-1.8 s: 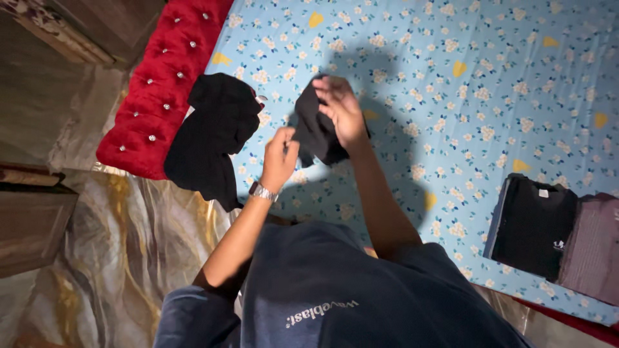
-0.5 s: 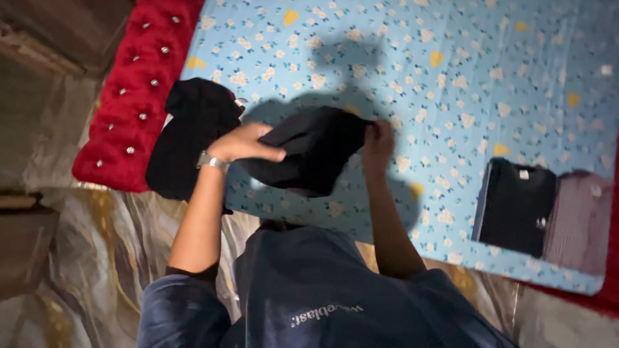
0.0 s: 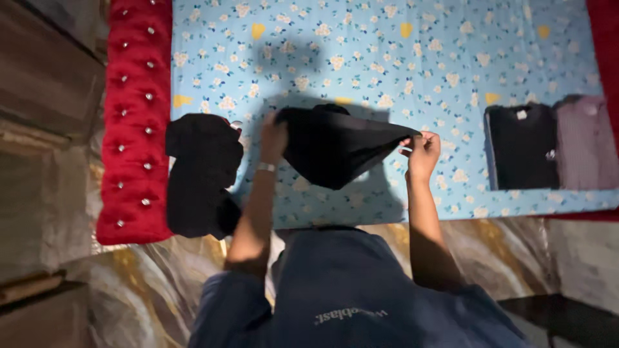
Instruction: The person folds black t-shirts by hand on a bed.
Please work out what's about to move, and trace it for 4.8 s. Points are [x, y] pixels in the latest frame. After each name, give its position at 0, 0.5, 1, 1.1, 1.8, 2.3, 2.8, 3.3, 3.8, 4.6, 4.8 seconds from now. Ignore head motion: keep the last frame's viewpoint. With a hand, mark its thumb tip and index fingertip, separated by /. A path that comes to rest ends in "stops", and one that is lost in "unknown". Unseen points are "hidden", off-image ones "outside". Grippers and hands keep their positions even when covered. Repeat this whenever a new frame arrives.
black t-shirt with white print and sleeve patches: [337, 145] [341, 149] [327, 132] [319, 124] [335, 159] [325, 150] [318, 154] [272, 150] [301, 137] [303, 153] [311, 154]
left hand: [283, 120]/[280, 114] [389, 188]/[396, 183] [311, 160]/[318, 127] [306, 149]/[313, 126] [336, 171]/[322, 151] [342, 191]/[354, 174] [357, 187]/[366, 173] [173, 138]/[177, 139] [243, 167]/[230, 160] [268, 139]/[260, 141] [294, 144]/[284, 138]
right hand: [418, 134]/[419, 135] [342, 133]/[342, 136] [331, 112]/[330, 115] [331, 116]/[330, 119] [330, 139]/[328, 141] [309, 129]/[305, 131] [299, 133]/[295, 136] [342, 117]/[334, 121] [308, 102]/[305, 95] [318, 123]/[321, 129] [304, 129]/[301, 129]

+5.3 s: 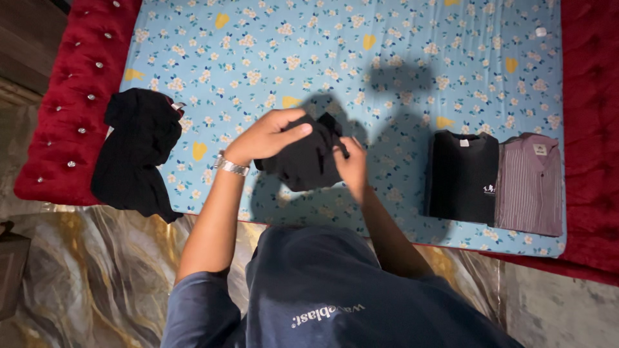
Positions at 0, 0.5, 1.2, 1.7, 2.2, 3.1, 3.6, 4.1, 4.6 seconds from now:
black t-shirt with white print and sleeve patches: [308, 157] [305, 151] [309, 161] [292, 157] [310, 140] [310, 139] [310, 135] [289, 121] [253, 106]
left hand: [308, 128]/[297, 133] [267, 116]/[264, 123] [306, 166]/[311, 156] [233, 146]/[228, 149] [236, 176]/[245, 169] [322, 163]/[319, 134] [311, 145]/[307, 105] [259, 89]/[236, 48] [237, 48]/[242, 27]
right hand: [336, 146]/[339, 139] [377, 139]/[375, 135] [285, 143]/[280, 139] [371, 122]/[364, 121] [406, 59]/[412, 39] [287, 132]/[284, 137] [290, 142]/[282, 142] [384, 142]/[379, 139] [306, 158]/[323, 131]

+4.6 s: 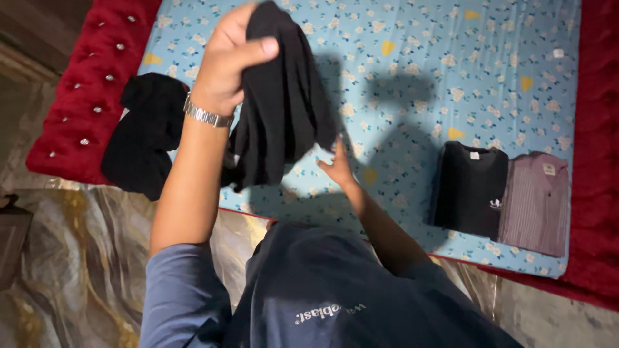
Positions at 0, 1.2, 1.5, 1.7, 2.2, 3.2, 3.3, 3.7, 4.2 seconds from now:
black t-shirt with white print and sleeve patches: [280, 106] [327, 136] [317, 141] [308, 148] [317, 148] [321, 136] [319, 137] [304, 140] [283, 83]
left hand: [274, 48]/[281, 26] [309, 153]/[309, 146] [282, 120]/[281, 123] [275, 108]/[272, 111] [292, 110]/[288, 106] [216, 106]/[217, 94] [218, 101]/[216, 98] [163, 95]/[168, 86] [109, 66]/[123, 54]
right hand: [318, 161]/[338, 136] [336, 126]/[331, 114] [348, 125]/[334, 126] [347, 141]/[352, 132] [372, 135]/[369, 128] [436, 140]/[434, 136] [428, 143]/[425, 137] [397, 142]/[395, 137] [429, 49]/[432, 33]

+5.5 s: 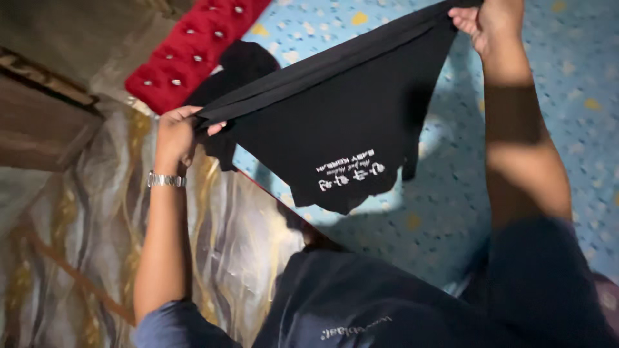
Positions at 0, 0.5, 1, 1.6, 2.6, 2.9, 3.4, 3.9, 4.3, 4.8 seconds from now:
black t-shirt with white print and sleeve patches: [339, 121] [326, 75] [306, 150] [342, 172] [352, 172] [341, 176] [361, 188] [378, 193] [377, 197] [380, 200]
left hand: [198, 119]/[211, 113] [210, 178]/[225, 152] [327, 269]/[329, 252] [395, 314]/[392, 295] [391, 314]/[398, 299] [377, 319]/[382, 312] [268, 203]/[263, 198] [276, 214]/[273, 212] [282, 264]/[278, 261] [282, 244]/[281, 237]
right hand: outside outside [419, 115]/[419, 111] [476, 143]/[477, 146] [516, 147]/[515, 147] [436, 191]/[438, 186] [326, 249]/[328, 238] [297, 206]/[295, 201] [296, 239]/[304, 230] [301, 244]/[303, 243]

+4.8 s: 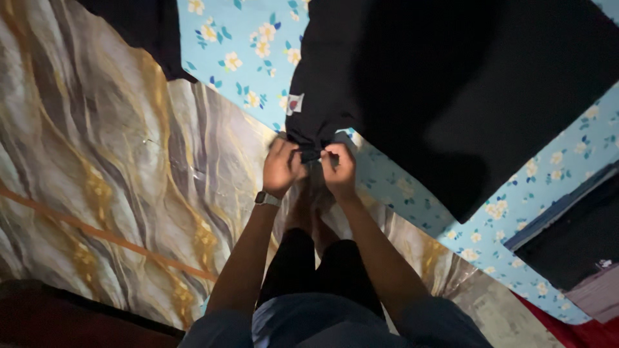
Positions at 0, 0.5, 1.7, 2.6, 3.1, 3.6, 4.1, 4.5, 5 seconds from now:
black t-shirt with white print and sleeve patches: [445, 77] [439, 67] [431, 56] [457, 38] [434, 29] [421, 31] [431, 19] stops
left hand: [299, 154]/[296, 146] [260, 154]/[256, 152] [267, 104]/[264, 108] [301, 33]/[291, 38] outside outside outside outside outside
right hand: [324, 151]/[327, 150] [318, 164]/[319, 158] [467, 189]/[468, 192] [485, 136]/[504, 126] [498, 109]/[522, 111] [485, 25]/[511, 16] [467, 24]/[498, 9] [550, 53]/[582, 60] [522, 88]/[554, 92]

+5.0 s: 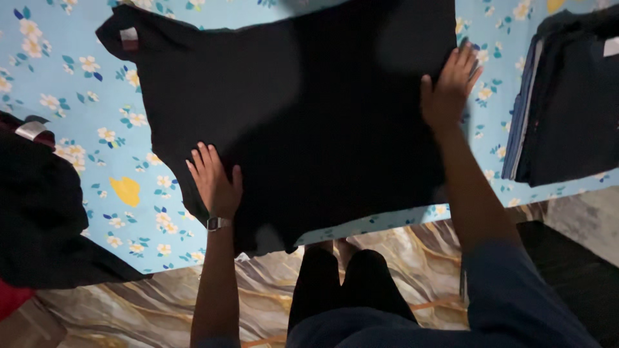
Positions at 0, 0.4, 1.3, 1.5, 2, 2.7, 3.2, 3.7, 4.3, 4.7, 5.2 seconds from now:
black t-shirt with white print and sleeve patches: [300, 121] [304, 118] [308, 122] [306, 122] [306, 126] [306, 126] [306, 126] [262, 130] [272, 129] [285, 104] [293, 97]
left hand: [237, 165]/[209, 145] [237, 162]/[210, 142] [237, 162]/[208, 143] [236, 163]/[208, 143] [237, 163]/[213, 145] [238, 163]/[217, 142] [217, 212]/[202, 200] [214, 223]/[207, 227] [256, 241]/[259, 237] [174, 172]/[190, 172] [222, 183]/[218, 183]
right hand: [422, 77]/[452, 52] [440, 91]/[464, 76] [440, 80]/[451, 65] [448, 77]/[458, 71] [386, 100]/[394, 71] [416, 119]/[442, 92] [400, 147]/[416, 123] [421, 152]/[420, 133] [453, 140]/[449, 136] [466, 60]/[468, 58] [470, 93]/[473, 89]

